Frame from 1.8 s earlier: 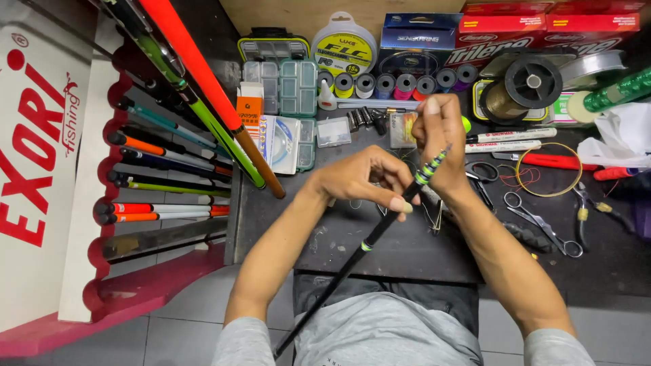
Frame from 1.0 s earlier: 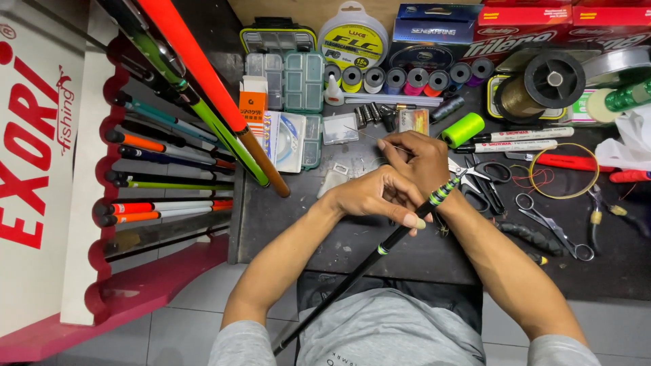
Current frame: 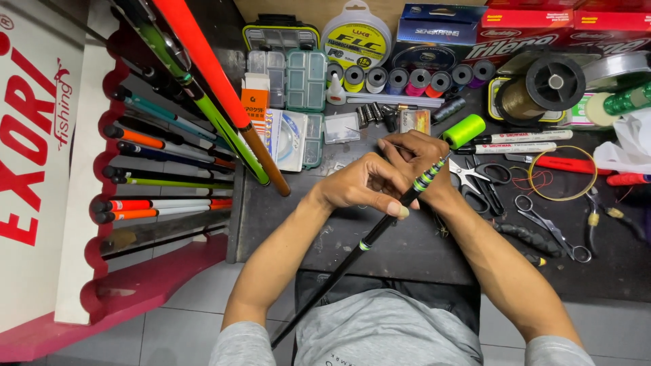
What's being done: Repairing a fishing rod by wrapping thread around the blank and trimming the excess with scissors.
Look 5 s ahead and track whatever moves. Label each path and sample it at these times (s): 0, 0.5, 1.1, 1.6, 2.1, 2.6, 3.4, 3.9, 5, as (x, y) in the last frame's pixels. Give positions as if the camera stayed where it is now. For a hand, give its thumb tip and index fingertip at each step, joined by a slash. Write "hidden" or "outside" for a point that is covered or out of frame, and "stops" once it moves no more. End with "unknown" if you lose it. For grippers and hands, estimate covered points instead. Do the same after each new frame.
black fishing rod with green wraps: (364, 245) (355, 243) (353, 241) (353, 241) (353, 242) (351, 242) (362, 257) (361, 255) (345, 249)
thin metal needle: (380, 142) (383, 143) (483, 200) (457, 194) (459, 195) (476, 198) (385, 139) (385, 140) (469, 215)
left hand: (405, 214)/(416, 204) (395, 208)/(406, 196) (388, 199)/(399, 195) (389, 201)/(405, 195) (389, 200)/(405, 194) (387, 199)/(403, 194) (411, 225)/(420, 215) (410, 223)/(418, 214) (392, 210)/(392, 195)
right hand: (382, 140)/(381, 141) (386, 142)/(385, 140) (495, 205)/(504, 201) (471, 201)/(481, 200) (473, 202)/(483, 201) (486, 201)/(491, 200) (387, 138)/(387, 137) (387, 141)/(387, 138) (484, 223)/(491, 222)

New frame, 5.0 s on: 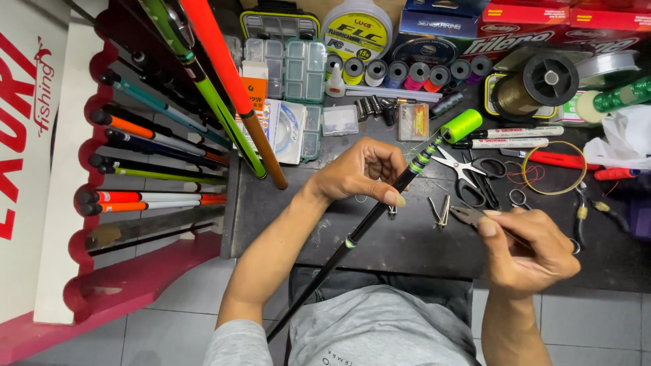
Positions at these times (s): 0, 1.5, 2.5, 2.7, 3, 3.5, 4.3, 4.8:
black fishing rod with green wraps: (350, 242) (351, 244) (358, 252) (358, 252) (356, 251) stops
thin metal needle: (472, 208) (494, 182) (386, 135) (387, 134) (387, 135) (486, 195) (464, 209) (462, 208)
left hand: (399, 202)/(398, 187) (402, 203)/(400, 190) (413, 216)/(415, 200) (412, 214)/(415, 198) (410, 214)/(414, 197) (406, 214)/(400, 192) stops
right hand: (487, 216)/(494, 214) (494, 178)/(494, 182) (386, 133)/(387, 130) (388, 134)/(388, 131) (387, 136)/(387, 133) (493, 193)/(492, 195) (479, 218)/(487, 215) (476, 218)/(484, 214)

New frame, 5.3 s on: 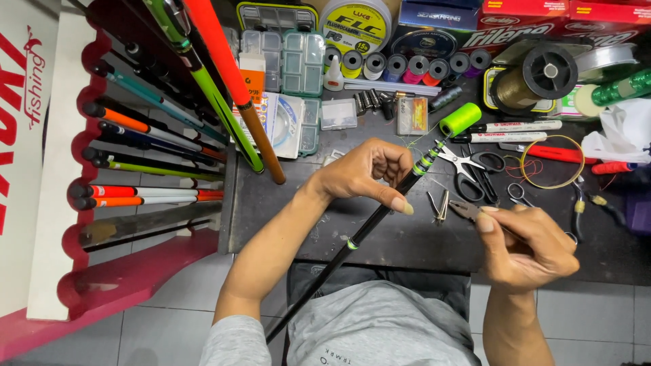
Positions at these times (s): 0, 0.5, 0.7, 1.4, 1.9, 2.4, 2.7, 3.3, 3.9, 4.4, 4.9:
thin metal needle: (470, 205) (505, 135) (476, 144) (509, 120) (465, 100) (385, 124) stops
left hand: (406, 208)/(396, 186) (409, 209)/(412, 196) (409, 210)/(415, 193) (375, 247)/(404, 227) (416, 215)/(428, 208) (419, 214)/(430, 208) (420, 211)/(431, 206) (421, 211)/(432, 206) (423, 212)/(431, 208) (421, 210)/(432, 204) (410, 196)/(418, 194)
right hand: (486, 212)/(492, 210) (493, 156)/(489, 156) (463, 164)/(453, 144) (475, 135)/(463, 130) (484, 94)/(457, 95) (385, 124)/(383, 124) stops

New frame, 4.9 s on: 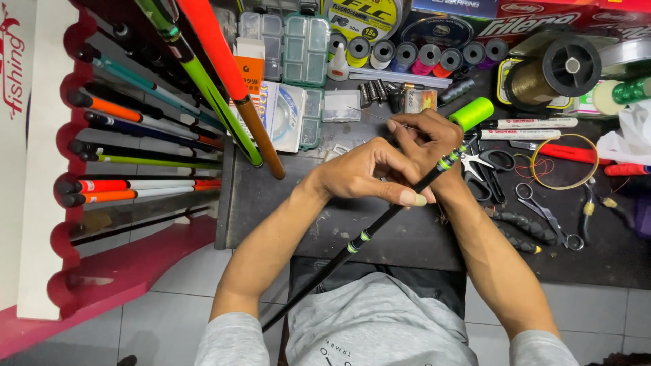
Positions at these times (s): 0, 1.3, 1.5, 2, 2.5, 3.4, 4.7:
thin metal needle: (392, 122) (487, 181) (485, 179) (486, 179) (489, 180) (413, 101) (391, 121)
left hand: (418, 203)/(426, 199) (408, 191)/(426, 189) (408, 190)/(427, 189) (409, 190)/(428, 189) (408, 188)/(403, 201) (415, 189)/(425, 199) (423, 196)/(423, 210)
right hand: (394, 122)/(392, 116) (506, 190)/(518, 190) (503, 188)/(515, 189) (504, 188)/(515, 189) (505, 188)/(516, 189) (417, 104)/(423, 99) (393, 120)/(393, 116)

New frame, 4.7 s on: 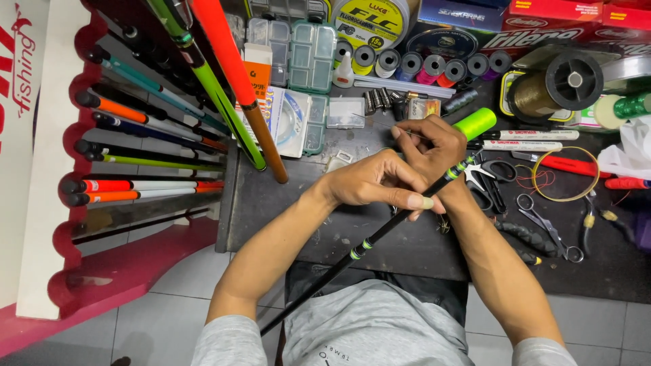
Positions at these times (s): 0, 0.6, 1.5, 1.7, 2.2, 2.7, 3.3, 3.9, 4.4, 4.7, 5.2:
thin metal needle: (395, 129) (446, 141) (491, 204) (490, 202) (489, 202) (501, 206) (409, 124) (399, 129) (396, 131) (402, 131) (518, 211)
left hand: (427, 204)/(426, 218) (421, 202)/(439, 203) (418, 206)/(437, 201) (418, 206)/(438, 201) (418, 206)/(437, 202) (418, 208)/(436, 203) (427, 224)/(433, 215) (427, 222)/(433, 211) (425, 219)/(431, 209) (420, 217)/(425, 204) (414, 226)/(412, 203)
right hand: (397, 128)/(397, 124) (455, 145)/(457, 141) (509, 216)/(522, 214) (508, 212)/(519, 211) (507, 212)/(517, 211) (518, 217)/(529, 214) (410, 126)/(413, 120) (399, 128)/(401, 126) (398, 129)/(399, 127) (403, 129)/(404, 125) (526, 219)/(530, 215)

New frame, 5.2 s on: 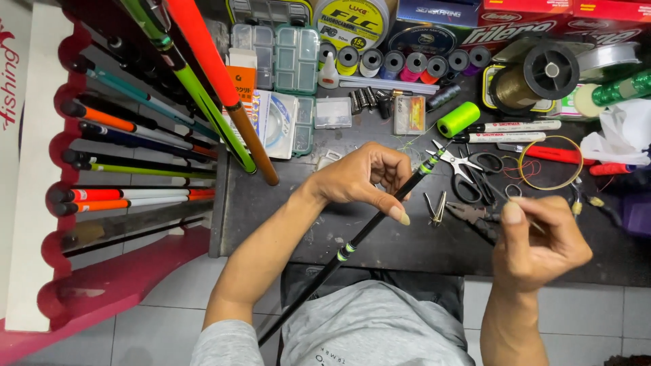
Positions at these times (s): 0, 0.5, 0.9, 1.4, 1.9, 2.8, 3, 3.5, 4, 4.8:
thin metal needle: (503, 199) (468, 202) (469, 202) (473, 206) (491, 204) (383, 127) (383, 127) (382, 128) (478, 171) (467, 207)
left hand: (401, 218)/(399, 196) (402, 220)/(398, 195) (401, 220)/(398, 194) (400, 220)/(398, 196) (403, 214)/(411, 203) (410, 218)/(417, 204) (411, 218)/(418, 205) (410, 217)/(415, 204) (405, 214)/(413, 204) (404, 216)/(406, 201)
right hand: (511, 206)/(516, 202) (481, 212)/(490, 209) (483, 213)/(492, 210) (489, 214)/(498, 214) (501, 213)/(510, 211) (384, 125)/(385, 123) (385, 125)/(385, 122) (384, 126)/(384, 122) (481, 170)/(482, 169) (478, 217)/(489, 213)

